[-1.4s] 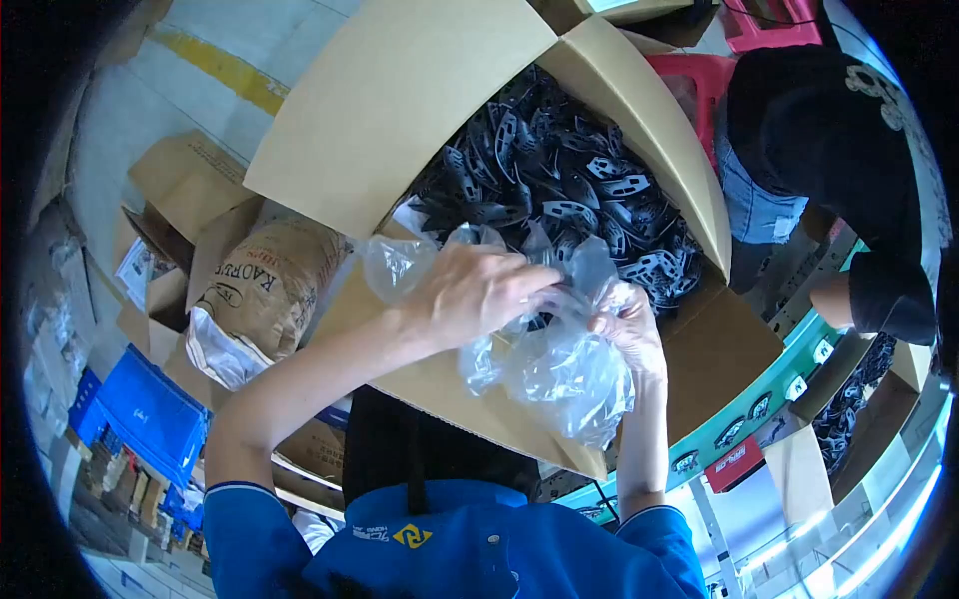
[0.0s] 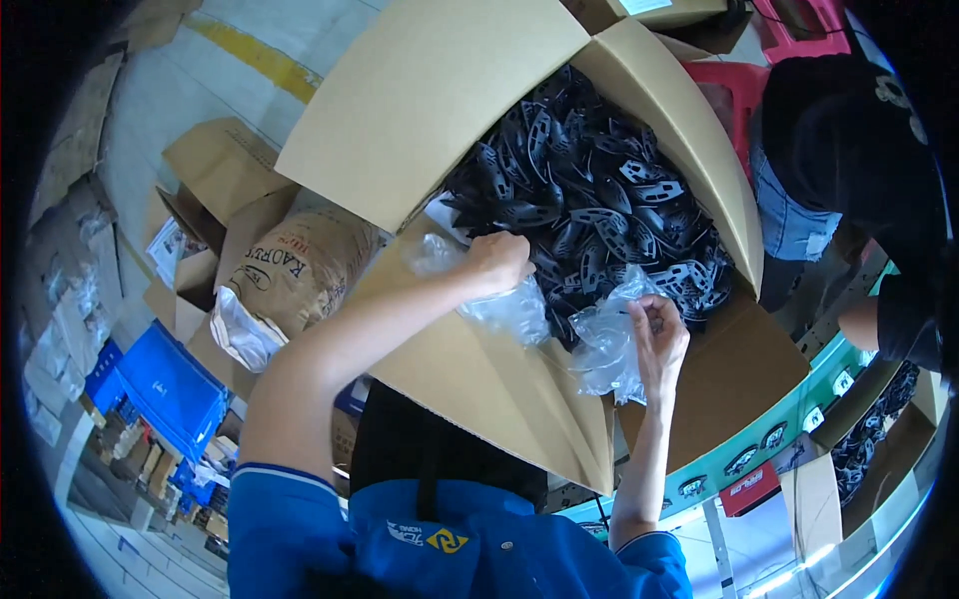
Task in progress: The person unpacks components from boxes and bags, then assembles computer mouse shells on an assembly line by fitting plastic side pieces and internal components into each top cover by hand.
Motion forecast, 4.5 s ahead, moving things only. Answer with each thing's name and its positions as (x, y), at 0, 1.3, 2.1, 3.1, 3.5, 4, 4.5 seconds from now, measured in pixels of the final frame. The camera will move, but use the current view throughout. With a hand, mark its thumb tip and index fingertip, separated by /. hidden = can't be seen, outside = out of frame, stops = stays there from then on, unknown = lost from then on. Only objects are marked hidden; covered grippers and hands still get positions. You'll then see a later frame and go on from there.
bunch of clear plastic bags: (577, 329) (202, 485) (270, 342) (270, 363) (270, 363) hidden hidden
left hand: (529, 271)/(512, 267) (295, 389)/(315, 354) (293, 290)/(298, 282) (368, 393)/(370, 382) (418, 445)/(421, 431) (520, 503)/(526, 510) (567, 500)/(574, 509)
right hand: (632, 303)/(638, 306) (263, 381)/(308, 363) (287, 320)/(268, 319) (286, 279)/(261, 283) (271, 309)/(273, 298) (432, 441)/(437, 434) (511, 368)/(506, 360)

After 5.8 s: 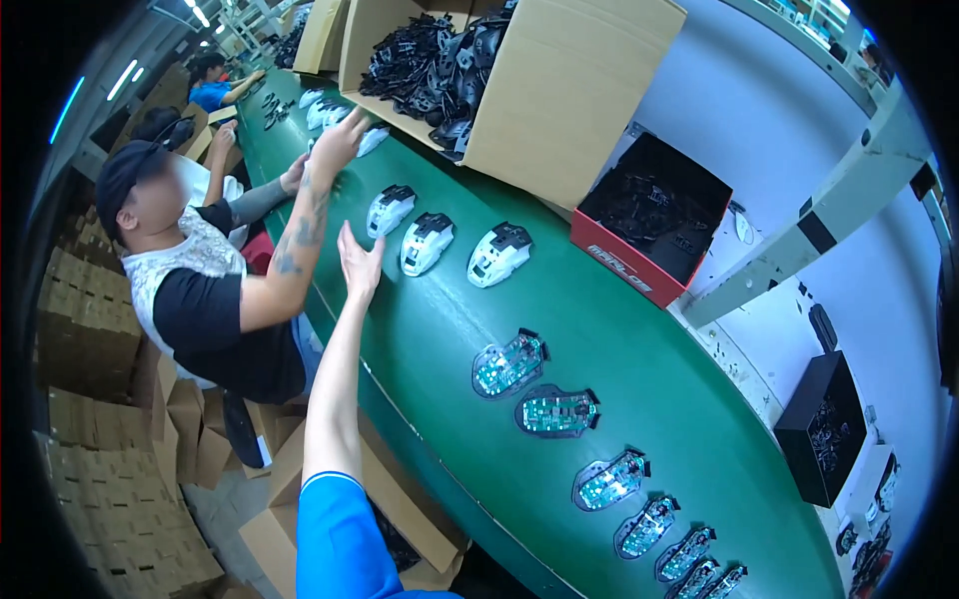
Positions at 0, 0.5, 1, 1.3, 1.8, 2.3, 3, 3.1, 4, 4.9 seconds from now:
white and black mouse top shell: (390, 210) (399, 227) (562, 282) (673, 357) (737, 442) (698, 569) outside outside outside outside
white and black mouse top shell: (426, 243) (426, 243) (569, 331) (648, 403) (681, 477) (718, 502) (724, 509) stops
white and black mouse top shell: (499, 255) (488, 267) (621, 358) (692, 429) (726, 507) (746, 542) stops
left hand: (381, 238)/(341, 222) (402, 241)/(373, 225) (544, 301)/(538, 257) (643, 369)/(659, 322) (705, 427)/(745, 417) (659, 514)/(701, 516) outside/(679, 588) outside/(680, 571) outside outside
right hand: outside (511, 279)/(481, 237) (626, 387)/(643, 336) (687, 458)/(715, 410) (706, 518)/(742, 475) (715, 516)/(750, 479) outside outside outside outside

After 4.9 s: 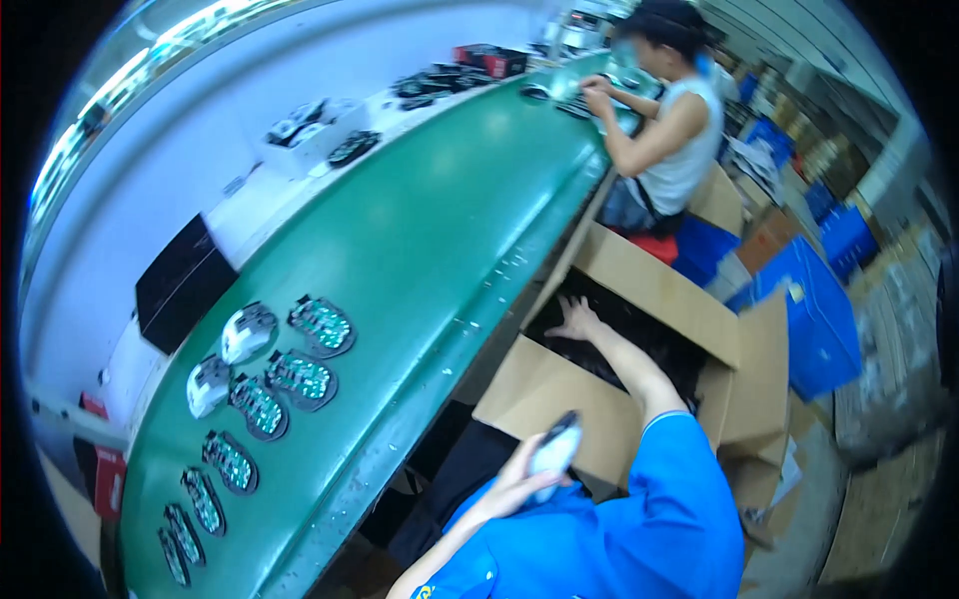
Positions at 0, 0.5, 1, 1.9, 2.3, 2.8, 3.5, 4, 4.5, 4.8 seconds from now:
white and black mouse top shell: (554, 451) (201, 471) (188, 462) (252, 518) (240, 511) (216, 479) (248, 442) (260, 447) (253, 457) (255, 464)
handful of black plastic side pieces: hidden hidden hidden (258, 472) (237, 462) stops
black plastic side piece: hidden hidden hidden hidden (295, 412) (287, 384) (278, 457) (275, 462) stops
left hand: (556, 476)/(555, 436) (190, 496)/(202, 450) (182, 479)/(175, 447) (248, 532)/(256, 495) (245, 522)/(240, 497) (224, 497)/(208, 485) (298, 494)/(213, 429) (301, 492)/(235, 441) (296, 496)/(231, 446) (295, 506)/(232, 455)
right hand: (544, 336)/(560, 292) (552, 340)/(549, 316) (591, 315)/(593, 316) (292, 458)/(279, 431) (340, 432)/(306, 413) (293, 363)/(283, 358) (287, 444)/(273, 437) (284, 451)/(262, 434) (284, 448)/(261, 430) (280, 450)/(250, 405)

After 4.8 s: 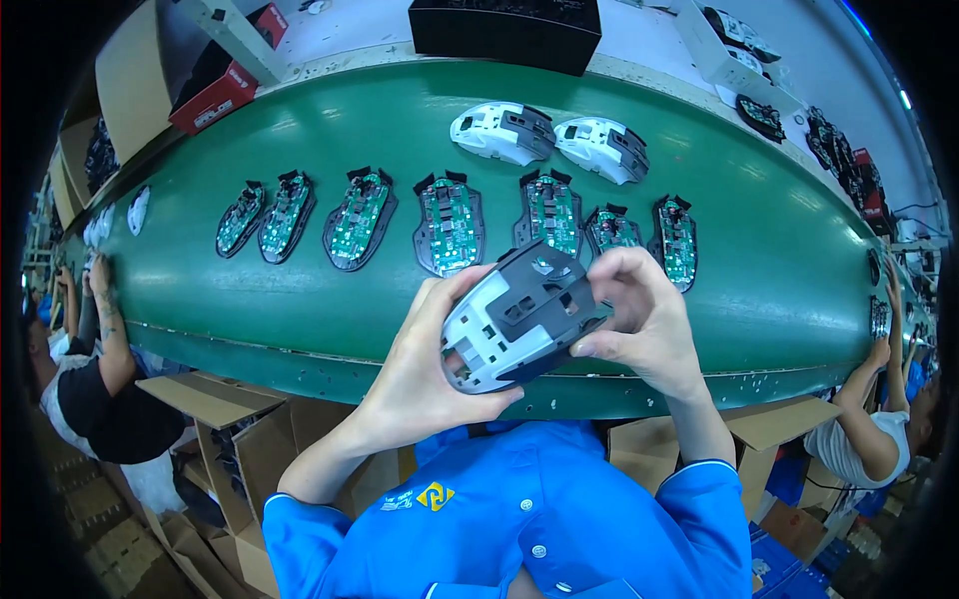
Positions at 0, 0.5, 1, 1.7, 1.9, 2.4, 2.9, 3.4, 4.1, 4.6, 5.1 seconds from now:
white and black mouse top shell: (518, 317) (506, 322) (504, 324) (491, 329) (485, 327) (490, 356) (482, 336) (473, 329) (466, 344) (468, 358) (443, 320)
black plastic side piece: (548, 358) (531, 369) (536, 373) (522, 378) (515, 371) (510, 403) (507, 383) (488, 388) (501, 392) (507, 398) (461, 360)
left hand: (511, 395)/(491, 269) (504, 406)/(474, 277) (505, 416)/(478, 266) (487, 408)/(466, 273) (483, 404)/(459, 273) (476, 428)/(465, 291) (464, 406)/(462, 279) (458, 411)/(459, 265) (448, 417)/(449, 284) (453, 409)/(444, 297) (433, 393)/(422, 277)
right hand: (573, 349)/(587, 269) (564, 360)/(573, 302) (568, 363)/(582, 337) (554, 364)/(568, 335) (544, 359)/(592, 208) (518, 431)/(494, 271) (504, 416)/(497, 265) (500, 398)/(507, 364) (486, 420)/(474, 231) (502, 437)/(465, 281) (462, 370)/(447, 260)

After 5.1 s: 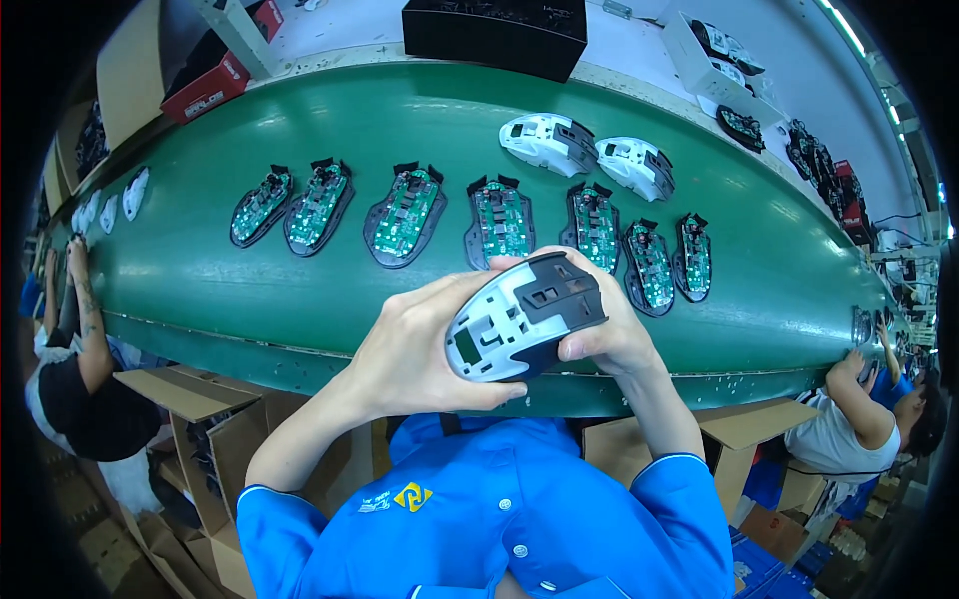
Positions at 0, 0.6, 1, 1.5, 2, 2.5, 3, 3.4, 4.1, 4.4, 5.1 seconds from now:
white and black mouse top shell: (524, 317) (490, 327) (432, 283) (275, 206) (284, 191) (392, 226) (467, 352) (464, 346) (457, 266) (459, 265) (464, 282)
black plastic side piece: (542, 355) (508, 379) (360, 303) (252, 241) (255, 220) hidden hidden hidden hidden hidden (545, 304)
small black mouse button insert: hidden hidden hidden hidden outside (405, 239) (478, 357) (475, 336) (476, 248) (472, 243) (484, 260)
left hand: (509, 388)/(500, 276) (487, 378)/(491, 266) (448, 354)/(434, 255) (230, 235)/(298, 199) (236, 202)/(300, 174) (356, 199)/(456, 238) (466, 296)/(513, 290) (480, 344)/(503, 286) (467, 262)/(461, 221) (462, 255)/(452, 215) (455, 304)/(442, 217)
right hand: (562, 362)/(519, 262) (509, 405)/(510, 257) (439, 354)/(448, 234) outside outside (477, 273)/(450, 230) (558, 392)/(518, 373) (544, 342)/(520, 318) (499, 317)/(505, 171) (488, 284)/(518, 158) (493, 301)/(520, 175)

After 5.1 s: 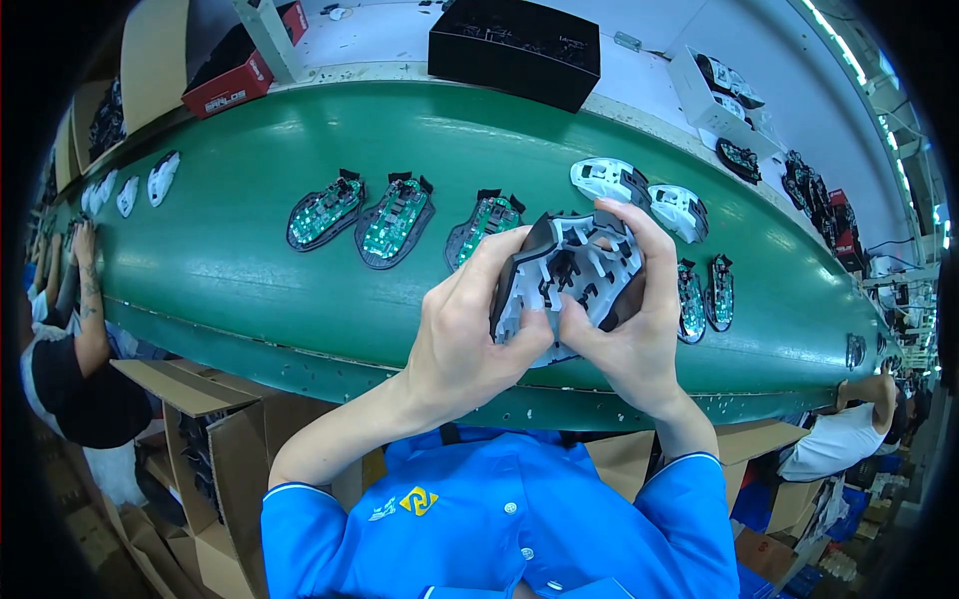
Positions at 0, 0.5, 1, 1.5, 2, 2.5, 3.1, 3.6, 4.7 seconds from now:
white and black mouse top shell: (563, 285) (556, 280) (792, 246) (766, 272) stops
white and black mouse top shell: (677, 213) (677, 213) (677, 213) (694, 206) (528, 218) (503, 284) (489, 296) (483, 313) (471, 304)
black plastic side piece: (622, 305) (610, 299) (723, 286) (762, 282) stops
black plastic side piece: hidden hidden (681, 337) (674, 323) (656, 323) (599, 347) (440, 320) (461, 322) (425, 335)
left hand: (532, 309)/(528, 233) (524, 301)/(518, 219) (562, 194)/(561, 117) (687, 224)/(688, 173) (534, 196)/(532, 212) (491, 379)/(500, 240) (475, 399)/(473, 220) (472, 403)/(463, 252) (462, 386)/(453, 253)
right hand: (563, 308)/(603, 204) (550, 299)/(594, 207) (789, 252)/(792, 213) (659, 366)/(657, 334) (636, 351)/(647, 326) (654, 355)/(639, 320) (552, 338)/(540, 307) (536, 356)/(554, 264) (485, 364)/(485, 234)

